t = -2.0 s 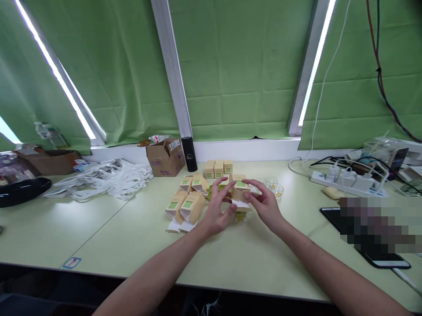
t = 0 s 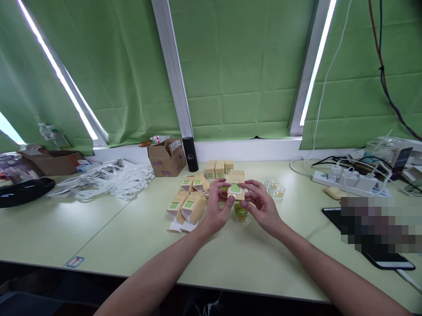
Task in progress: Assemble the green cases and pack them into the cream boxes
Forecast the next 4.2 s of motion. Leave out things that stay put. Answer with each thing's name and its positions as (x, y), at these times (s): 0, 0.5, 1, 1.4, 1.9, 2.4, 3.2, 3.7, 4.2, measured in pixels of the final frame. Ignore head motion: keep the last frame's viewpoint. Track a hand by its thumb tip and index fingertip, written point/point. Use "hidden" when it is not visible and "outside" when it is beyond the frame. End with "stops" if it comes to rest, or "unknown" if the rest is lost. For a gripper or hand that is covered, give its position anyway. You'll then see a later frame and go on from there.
cream box with green label: (236, 186) (237, 185) (236, 185) (236, 185) (238, 178) (225, 179) (226, 190) (237, 204) (237, 205)
green case with clear cover: (241, 212) (241, 212) (241, 212) (241, 212) (241, 212) (241, 212) (247, 206) (252, 201) (251, 202)
left hand: (234, 196)/(230, 188) (235, 197)/(231, 188) (235, 197)/(231, 191) (235, 197)/(231, 190) (234, 198)/(233, 183) (228, 192)/(222, 180) (227, 193)/(221, 184) (235, 207)/(231, 191) (232, 198)/(237, 198)
right hand: (242, 201)/(240, 186) (243, 198)/(240, 186) (244, 196)/(239, 187) (244, 196)/(238, 187) (242, 199)/(238, 184) (240, 214)/(234, 189) (250, 209)/(243, 196) (255, 205)/(248, 193) (257, 206)/(249, 194)

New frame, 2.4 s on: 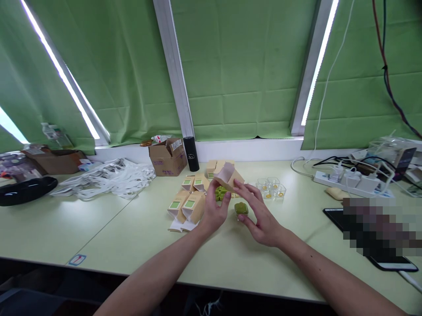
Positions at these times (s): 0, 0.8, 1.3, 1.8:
cream box with green label: (226, 179) (227, 190) (238, 204) (238, 205)
green case with clear cover: (241, 212) (248, 205) (252, 201) (252, 201)
left hand: (228, 192)/(223, 180) (228, 193)/(222, 184) (236, 206)/(232, 191) (233, 198)/(237, 198)
right hand: (241, 214)/(235, 189) (251, 209)/(244, 196) (256, 205)/(249, 193) (258, 206)/(250, 194)

